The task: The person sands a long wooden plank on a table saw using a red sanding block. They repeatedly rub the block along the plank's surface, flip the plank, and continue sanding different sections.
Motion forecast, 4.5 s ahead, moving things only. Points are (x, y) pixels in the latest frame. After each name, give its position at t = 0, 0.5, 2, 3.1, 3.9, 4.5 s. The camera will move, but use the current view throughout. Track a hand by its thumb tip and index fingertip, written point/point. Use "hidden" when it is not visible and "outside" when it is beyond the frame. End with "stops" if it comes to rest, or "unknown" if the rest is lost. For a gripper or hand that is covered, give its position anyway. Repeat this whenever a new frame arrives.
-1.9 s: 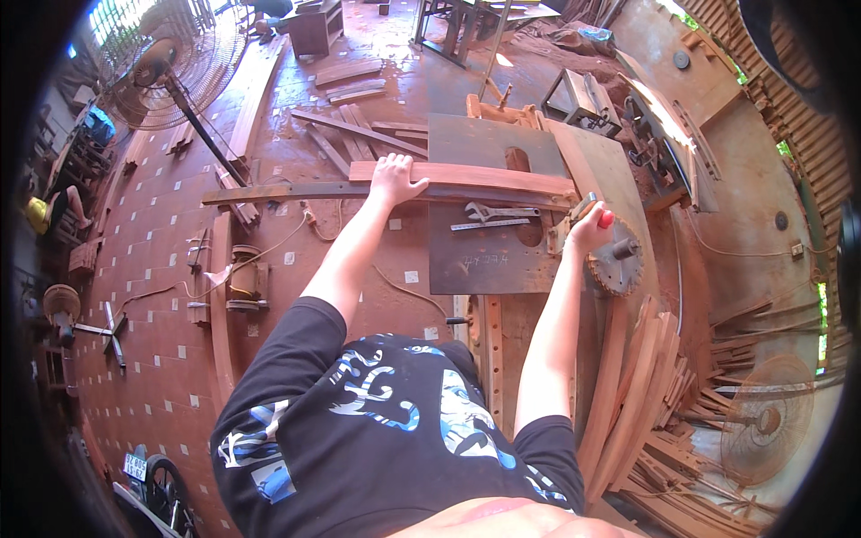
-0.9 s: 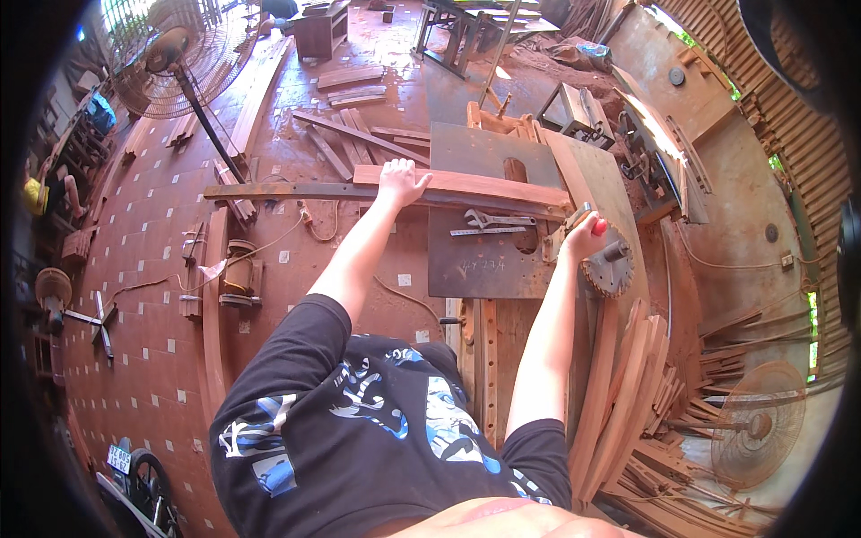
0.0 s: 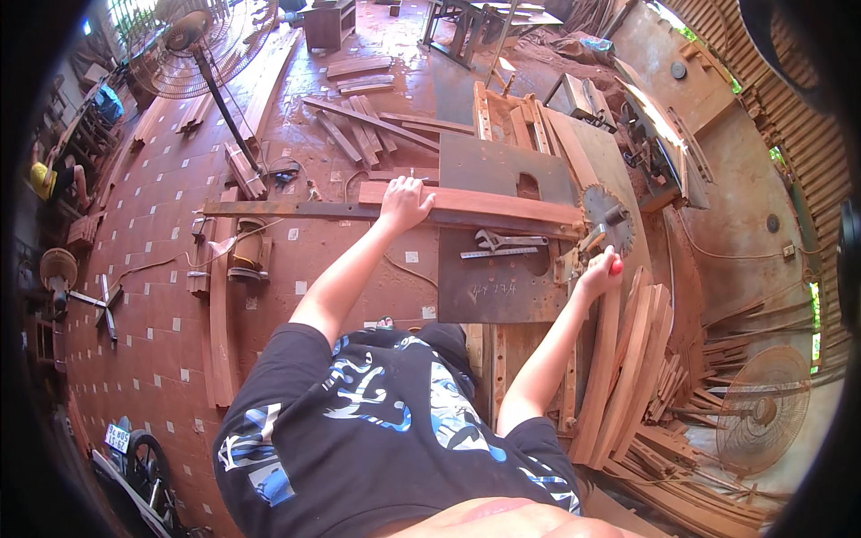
long reddish wooden plank: (471, 202) (473, 267) (472, 292) (468, 234) (470, 158) (471, 149)
metal sliding saw table with fence and red-handled clamp: (503, 231) (506, 302) (499, 327) (495, 266) (498, 183) (495, 175)
left hand: (434, 197)/(418, 192) (429, 268)/(413, 259) (427, 288)/(412, 281) (429, 223)/(414, 217) (428, 149)/(417, 143) (430, 142)/(420, 138)
right hand: (612, 245)/(604, 266) (613, 324)/(604, 347) (624, 341)/(606, 360) (614, 265)/(604, 269) (600, 179)/(584, 193) (596, 172)/(586, 183)

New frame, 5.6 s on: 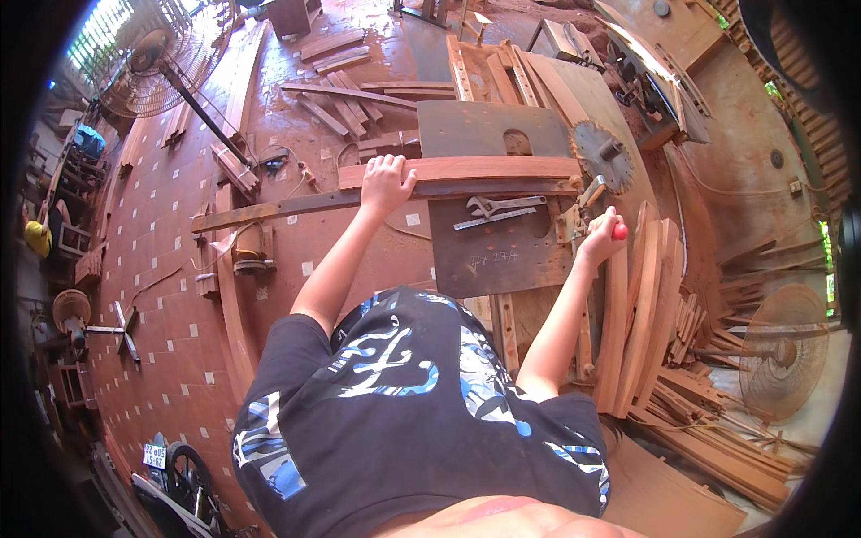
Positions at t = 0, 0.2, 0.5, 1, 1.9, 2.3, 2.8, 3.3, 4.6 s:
long reddish wooden plank: (460, 168) (464, 191) (468, 221) (468, 227) (462, 189) (457, 159) (456, 124) (450, 103) (456, 113)
metal sliding saw table with fence and red-handled clamp: (494, 200) (501, 229) (505, 264) (506, 272) (501, 230) (493, 191) (490, 148) (480, 127) (480, 145)
left hand: (413, 171)/(402, 160) (412, 197)/(400, 186) (413, 227)/(401, 214) (414, 233)/(401, 219) (409, 194)/(397, 183) (408, 161)/(396, 151) (411, 126)/(399, 119) (408, 104)/(398, 99) (409, 115)/(399, 107)
right hand: (613, 205)/(604, 227) (614, 235)/(606, 257) (621, 271)/(610, 292) (623, 279)/(613, 302) (616, 229)/(604, 249) (606, 189)/(595, 206) (596, 146)/(588, 162) (590, 115)/(578, 135) (588, 133)/(581, 147)

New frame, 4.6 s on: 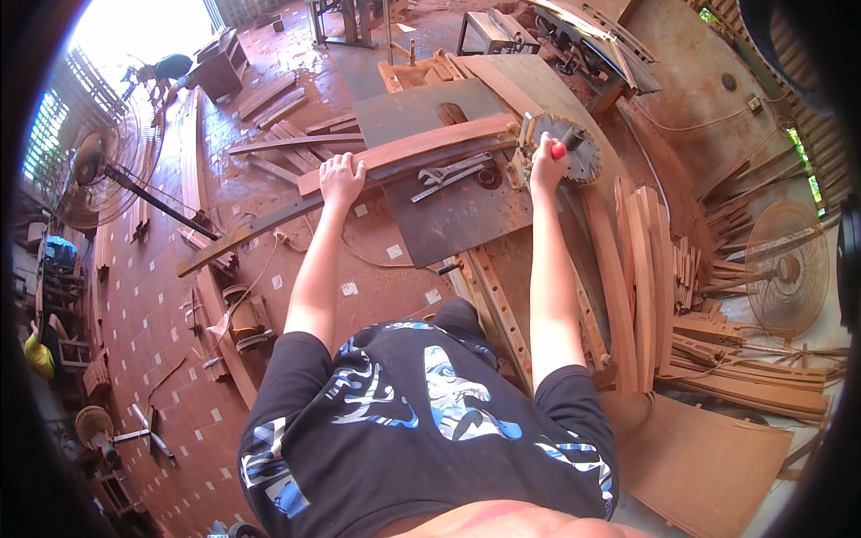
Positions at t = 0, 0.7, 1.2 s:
long reddish wooden plank: (408, 147) (438, 222) (460, 267)
metal sliding saw table with fence and red-handled clamp: (441, 175) (479, 253) (502, 304)
left hand: (362, 163)/(350, 156) (386, 243)/(371, 232) (405, 292)/(389, 279)
right hand: (545, 132)/(542, 148) (595, 224)/(589, 246) (620, 278)/(612, 299)

